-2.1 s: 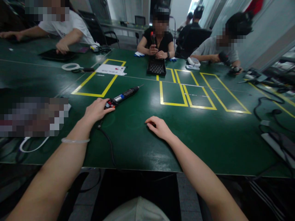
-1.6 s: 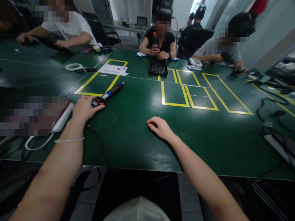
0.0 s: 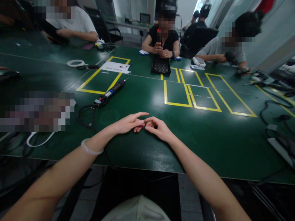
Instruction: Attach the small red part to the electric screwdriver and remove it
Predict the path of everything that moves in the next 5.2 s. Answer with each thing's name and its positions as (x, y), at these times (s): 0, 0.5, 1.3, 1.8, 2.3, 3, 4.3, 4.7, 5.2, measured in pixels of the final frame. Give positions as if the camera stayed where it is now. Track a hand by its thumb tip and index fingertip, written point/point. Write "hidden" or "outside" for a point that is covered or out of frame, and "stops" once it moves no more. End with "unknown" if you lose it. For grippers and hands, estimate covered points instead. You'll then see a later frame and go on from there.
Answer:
black electric screwdriver with blue band: (111, 91) (111, 91) (111, 91) (111, 91) (112, 92) (146, 103) (156, 110) (154, 109) (128, 95)
small red part: (142, 125) (145, 124) (145, 125) (146, 124) (146, 124) (148, 122) (148, 121) (143, 118) (119, 104)
left hand: (145, 122)/(149, 115) (146, 124)/(145, 124) (145, 128)/(144, 123) (117, 100)/(110, 92) (109, 105)/(100, 101) (139, 118)/(135, 109) (149, 124)/(145, 115) (143, 120)/(141, 111) (122, 106)/(115, 100)
right hand: (145, 128)/(144, 123) (146, 127)/(147, 124) (146, 128)/(147, 125) (147, 127)/(148, 124) (147, 127)/(148, 124) (148, 124)/(151, 122) (151, 124)/(148, 123) (152, 123)/(149, 121) (152, 123)/(150, 121)

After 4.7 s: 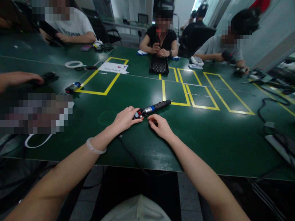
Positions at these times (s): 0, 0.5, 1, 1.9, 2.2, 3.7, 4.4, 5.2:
black electric screwdriver with blue band: (152, 109) (126, 95) (112, 91) (111, 91) (111, 91) (111, 91) (120, 93) (153, 109)
small red part: (141, 117) (117, 104) (105, 101) (131, 116) (144, 124) (147, 122) stops
left hand: (141, 120)/(140, 111) (120, 106)/(114, 101) (108, 102)/(100, 94) (130, 104)/(132, 102) (146, 119)/(149, 112) (108, 102)/(95, 96) (119, 108)/(112, 104) (143, 124)/(142, 115)
right hand: (151, 122)/(147, 121) (151, 122)/(148, 121) (151, 123)/(148, 122) (149, 122)/(147, 120) (145, 125)/(145, 122) (148, 125)/(148, 121) stops

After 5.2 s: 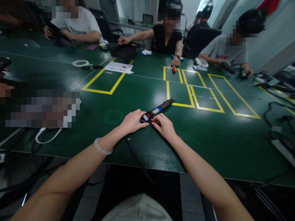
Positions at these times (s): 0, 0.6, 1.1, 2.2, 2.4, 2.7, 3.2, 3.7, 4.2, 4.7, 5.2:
black electric screwdriver with blue band: (159, 109) (159, 109) (160, 109) (121, 90) (117, 90) stops
small red part: (153, 120) (151, 120) (151, 119) (111, 100) (108, 99) (108, 99) (108, 97) stops
left hand: (148, 124)/(147, 115) (148, 124)/(147, 115) (152, 121)/(147, 115) (115, 101)/(106, 97) (111, 100)/(102, 92) (111, 102)/(107, 96) (110, 99)/(108, 97) (109, 98)/(108, 95) (109, 98)/(107, 95) (110, 98)/(102, 91) (110, 97)/(102, 100)

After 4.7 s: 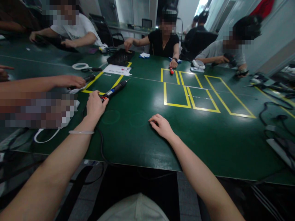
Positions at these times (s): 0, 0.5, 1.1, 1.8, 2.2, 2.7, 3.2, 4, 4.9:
small red part: (106, 98) (105, 97) hidden hidden hidden (149, 122) (150, 120) stops
left hand: (108, 99)/(100, 92) (108, 98)/(100, 101) (104, 96)/(103, 98) (132, 99)/(136, 97) (151, 125)/(156, 111) (151, 127)/(155, 111) (149, 122)/(147, 121) (149, 120)/(148, 120) (148, 119)/(149, 120)

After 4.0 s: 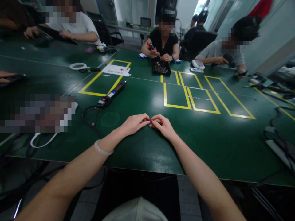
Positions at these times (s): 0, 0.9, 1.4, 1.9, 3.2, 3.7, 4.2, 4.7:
black electric screwdriver with blue band: (113, 93) (113, 93) (113, 93) (114, 93) (154, 110) (158, 113) stops
left hand: (150, 122)/(149, 122) (149, 122)/(150, 122) (111, 101)/(102, 92) (112, 106)/(102, 104) (144, 121)/(140, 115) (147, 125)/(145, 117) (150, 126)/(146, 118) (147, 123)/(144, 114)

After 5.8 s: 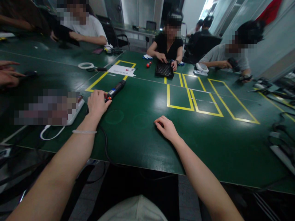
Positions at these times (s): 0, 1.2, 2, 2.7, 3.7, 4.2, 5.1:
black electric screwdriver with blue band: (114, 91) (116, 91) (116, 91) (116, 91) (115, 91) (120, 93) (159, 113)
small red part: (109, 99) (151, 123) stops
left hand: (113, 99)/(107, 96) (150, 120)/(150, 120) (149, 124)/(149, 121) (107, 105)/(101, 102) (115, 103)/(106, 102) (119, 106)/(112, 102) (148, 126)/(147, 117)
right hand: (156, 123)/(155, 124) (151, 126)/(152, 122) stops

